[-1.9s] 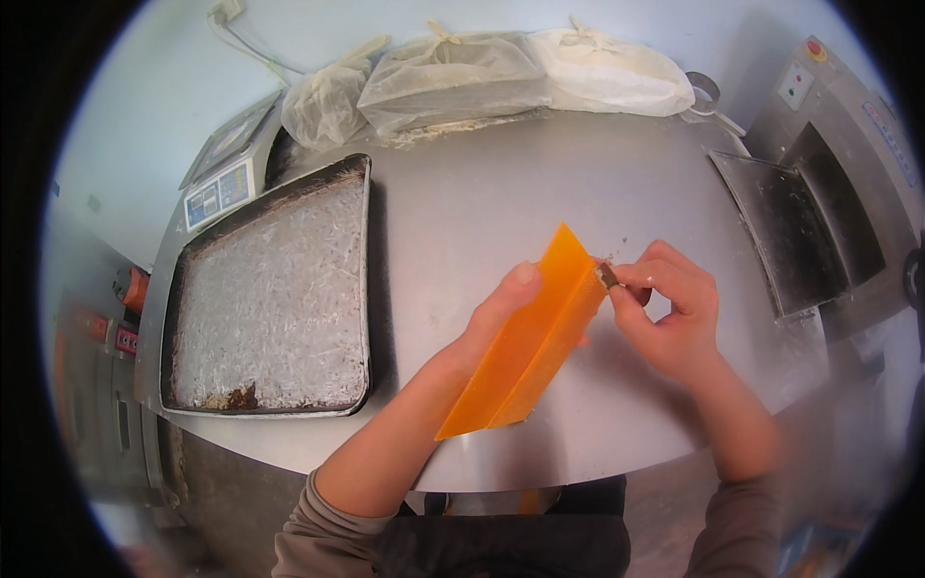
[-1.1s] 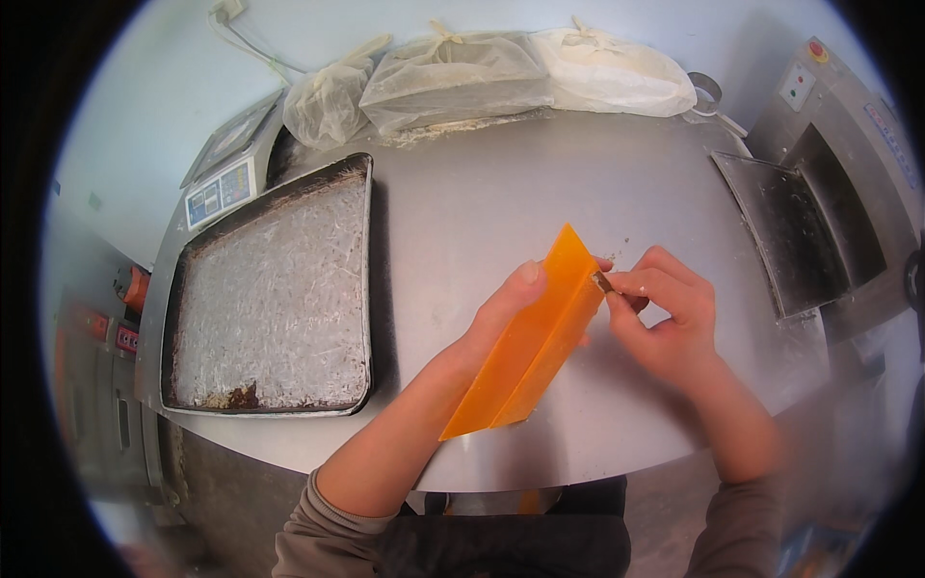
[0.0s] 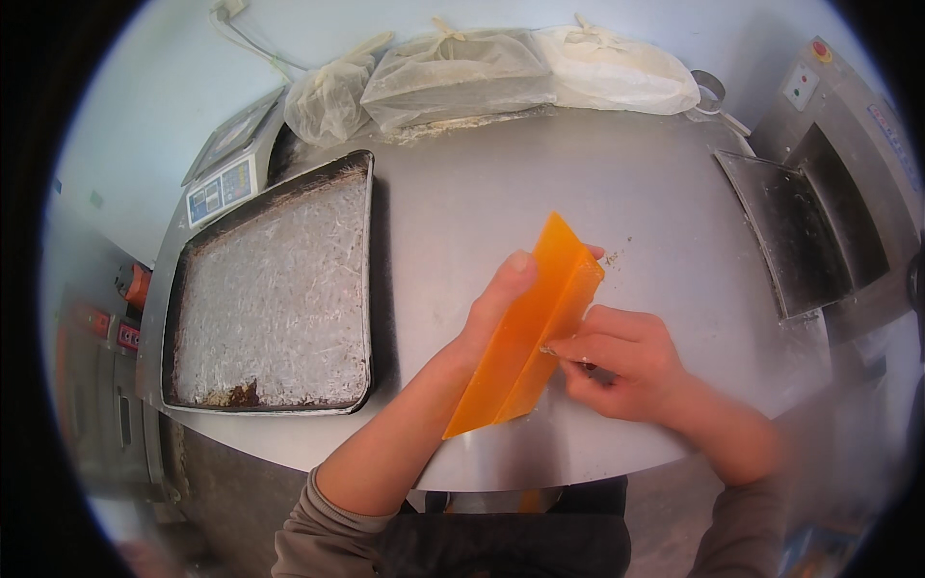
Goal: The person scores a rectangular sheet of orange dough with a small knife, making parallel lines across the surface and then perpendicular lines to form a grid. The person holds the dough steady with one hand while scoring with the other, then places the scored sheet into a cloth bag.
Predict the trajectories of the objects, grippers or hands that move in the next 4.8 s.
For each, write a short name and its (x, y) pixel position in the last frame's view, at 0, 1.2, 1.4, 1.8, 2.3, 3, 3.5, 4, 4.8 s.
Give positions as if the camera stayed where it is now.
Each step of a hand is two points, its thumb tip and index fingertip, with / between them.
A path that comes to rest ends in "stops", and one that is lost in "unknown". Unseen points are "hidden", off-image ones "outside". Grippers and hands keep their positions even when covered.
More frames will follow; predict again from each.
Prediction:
orange plastic dough scraper: (530, 328) (535, 328) (525, 320) (524, 314) (523, 314) (525, 315) (518, 310) (511, 305) (539, 327)
small metal blade: (567, 358) (578, 323) (582, 316) (591, 320) (578, 311) (572, 321) (566, 344) (560, 361) (581, 310)
left hand: (515, 238)/(595, 255) (509, 236)/(589, 252) (491, 228)/(581, 238) (453, 223)/(574, 227) (454, 225)/(575, 227) (465, 224)/(573, 229) (457, 223)/(561, 216) (447, 216)/(552, 209) (497, 239)/(597, 249)
right hand: (571, 361)/(557, 351) (596, 331)/(581, 317) (600, 325)/(587, 313) (591, 319)/(580, 306) (596, 317)/(583, 305) (584, 335)/(572, 316) (581, 350)/(559, 337) (570, 364)/(557, 357) (594, 317)/(586, 308)

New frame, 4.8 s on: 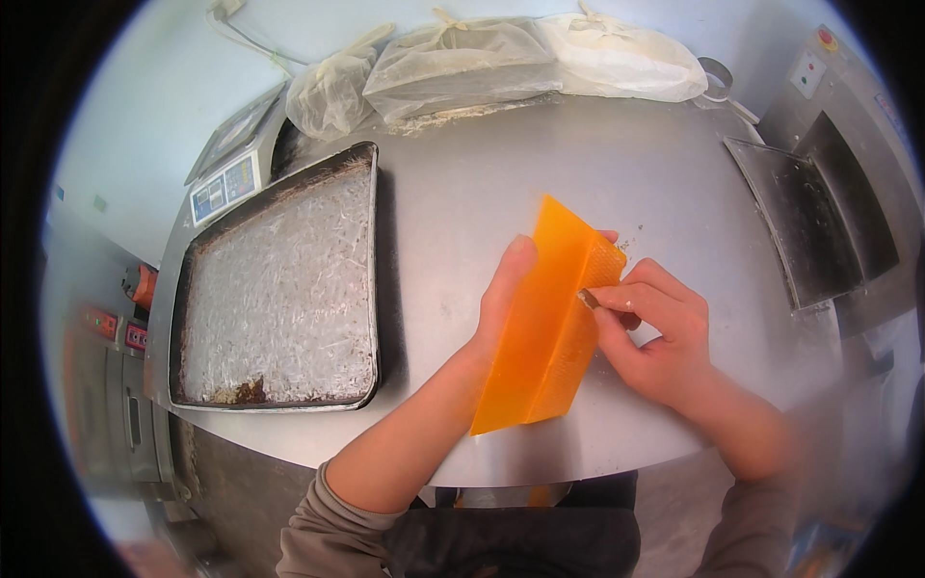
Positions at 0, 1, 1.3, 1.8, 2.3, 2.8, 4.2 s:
orange plastic dough scraper: (549, 318) (450, 255) (509, 202) (549, 233) (543, 184) (561, 184) (565, 198)
small metal blade: (593, 301) (559, 278) (599, 208) (615, 205) (540, 247) (534, 246) (614, 175)
left hand: (505, 228)/(609, 238) (383, 280)/(399, 141) (373, 204)/(434, 131) (490, 191)/(500, 190) (470, 185)/(490, 180) (482, 189)/(512, 183) (485, 194)/(518, 191)
right hand: (606, 308)/(598, 299) (562, 256)/(560, 263) (589, 183)/(591, 190) (612, 183)/(620, 190) (546, 252)/(537, 240) (548, 253)/(537, 243) (622, 189)/(621, 182)

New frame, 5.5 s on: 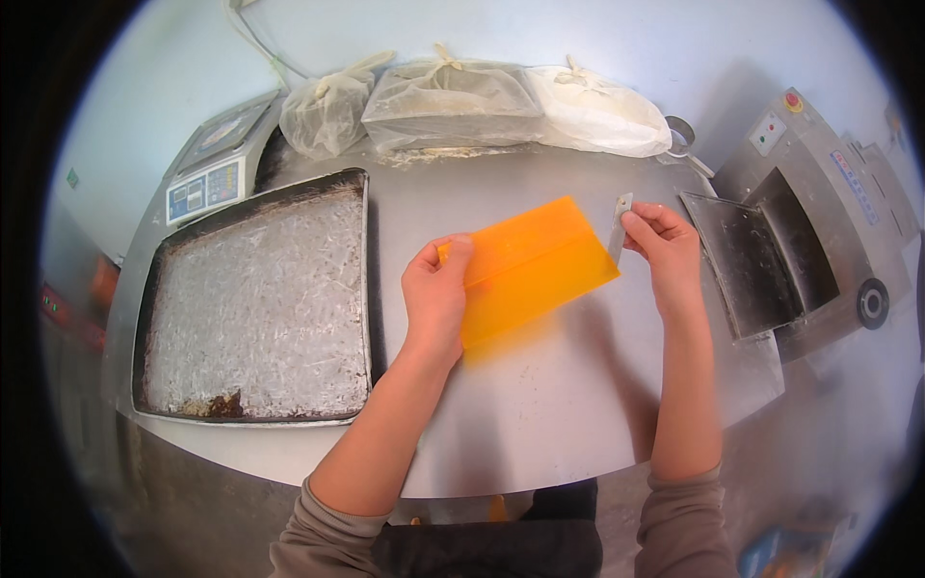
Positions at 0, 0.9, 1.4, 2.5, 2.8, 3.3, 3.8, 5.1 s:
orange plastic dough scraper: (528, 270) (523, 256) (511, 247) (500, 236) (500, 237) (506, 243) (519, 259) (512, 252)
small metal blade: (619, 228) (601, 255) (602, 250) (589, 251) (610, 215) (617, 200) (633, 203) (619, 209)
left hand: (463, 235)/(473, 241) (447, 232)/(456, 233) (431, 229)/(442, 230) (421, 230)/(428, 229) (421, 231)/(429, 231) (429, 232)/(435, 233) (442, 238)/(449, 236) (436, 235)/(442, 236)
right hand: (626, 214)/(624, 207) (610, 229)/(608, 224) (610, 227)/(607, 225) (601, 230)/(600, 227) (618, 218)/(614, 217) (618, 222)/(621, 209) (629, 217)/(642, 194) (612, 223)/(618, 210)

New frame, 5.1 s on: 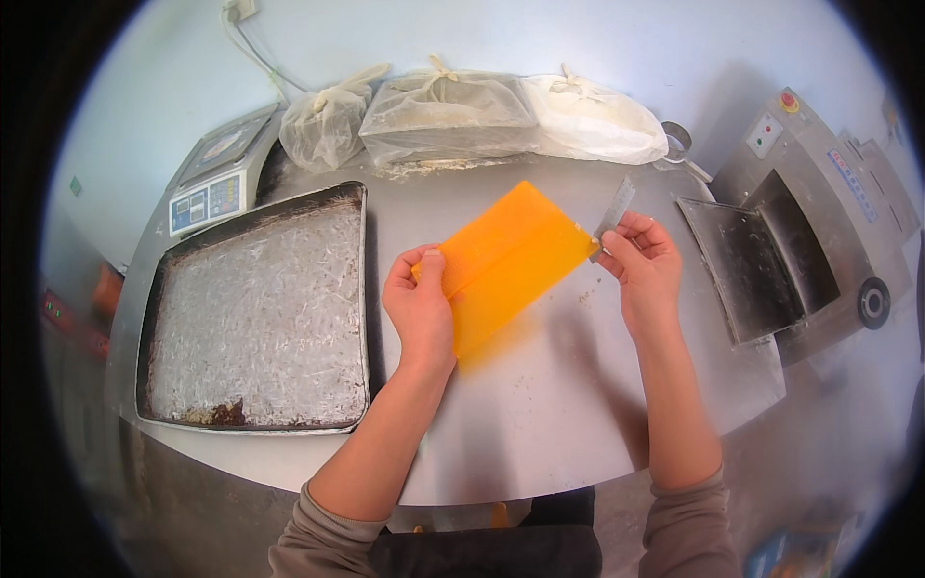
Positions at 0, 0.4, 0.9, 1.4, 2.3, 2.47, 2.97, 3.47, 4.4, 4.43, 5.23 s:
orange plastic dough scraper: (507, 263) (501, 256) (489, 240) (489, 253) (490, 248) (477, 238) (446, 230) (425, 228) (425, 227) (423, 228) (415, 229)
small metal blade: (613, 218) (599, 224) (572, 250) (583, 221) (621, 221) (629, 226) (524, 306) (645, 231) (642, 279) (616, 285) (589, 275)
left hand: (432, 248)/(438, 248) (423, 247)/(431, 247) (407, 246)/(416, 245) (417, 242)/(421, 241) (438, 244)/(432, 236) (440, 245)/(433, 235) (411, 241)/(404, 235) (399, 239)/(393, 238) (379, 230)/(376, 228) (377, 230)/(374, 227) (363, 220)/(359, 216)
right hand: (606, 232)/(612, 219) (597, 239)/(602, 222) (573, 263)/(576, 248) (593, 243)/(594, 234) (636, 232)/(633, 225) (638, 237)/(635, 231) (556, 298)/(548, 298) (651, 235)/(651, 232) (664, 293)/(659, 296) (636, 302)/(631, 305) (605, 289)/(601, 291)

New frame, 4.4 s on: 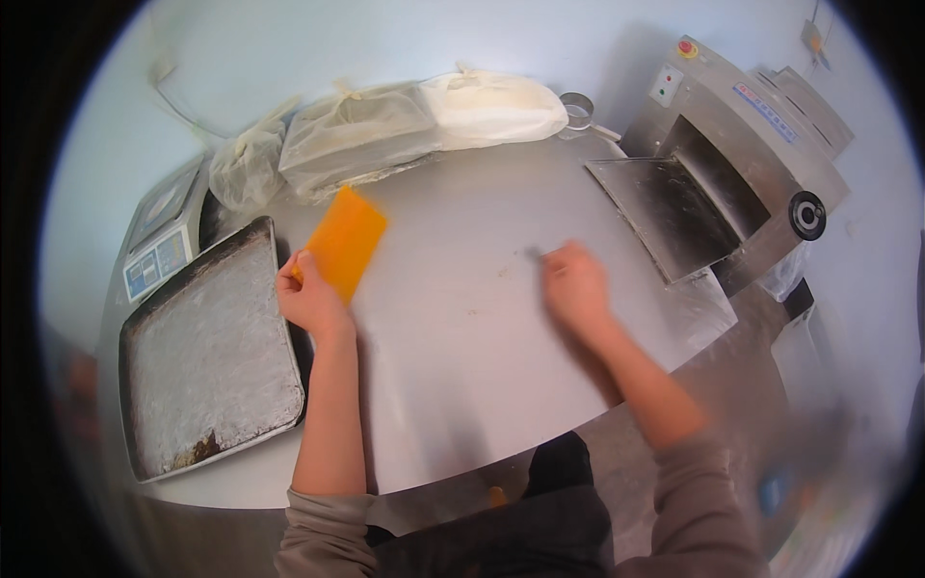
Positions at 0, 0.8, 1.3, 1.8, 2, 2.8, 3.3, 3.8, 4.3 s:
orange plastic dough scraper: (344, 243) (338, 245) (343, 246) (350, 252) (356, 258) (330, 414) (329, 425) (325, 418) (304, 408)
small metal blade: (535, 256) (505, 252) (611, 264) (491, 334) (535, 317) (595, 294) (628, 300) (632, 283) (455, 349)
left hand: (303, 253)/(301, 252) (291, 247)/(287, 245) (296, 250)/(294, 249) (307, 256)/(305, 253) (301, 267)/(301, 263) (273, 439)/(274, 431) (270, 449)/(273, 442) (265, 436)/(268, 429) (256, 433)/(258, 425)
right hand: (557, 267)/(555, 272) (523, 261)/(521, 264) (616, 279)/(614, 274) (514, 345)/(513, 347) (554, 335)/(551, 332) (602, 293)/(601, 292) (622, 301)/(621, 306) (630, 284)/(630, 287) (472, 344)/(470, 345)

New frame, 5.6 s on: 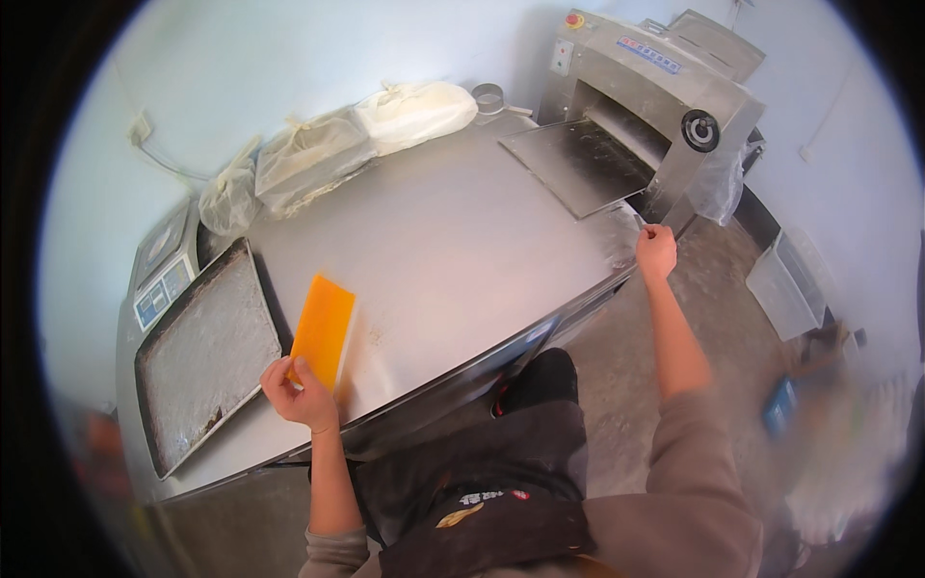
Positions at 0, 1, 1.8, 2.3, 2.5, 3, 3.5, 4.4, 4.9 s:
small metal blade: (639, 221) (626, 212) (586, 222) (650, 233) (650, 235) (624, 246) (508, 257) (605, 261) (638, 239)
right hand: (643, 231)/(642, 229) (626, 224)/(626, 224) (591, 231)/(590, 228) (657, 234)/(656, 232) (656, 238)/(654, 236) (630, 246)/(631, 245) (519, 263)/(520, 261) (612, 268)/(612, 266) (646, 241)/(646, 240)

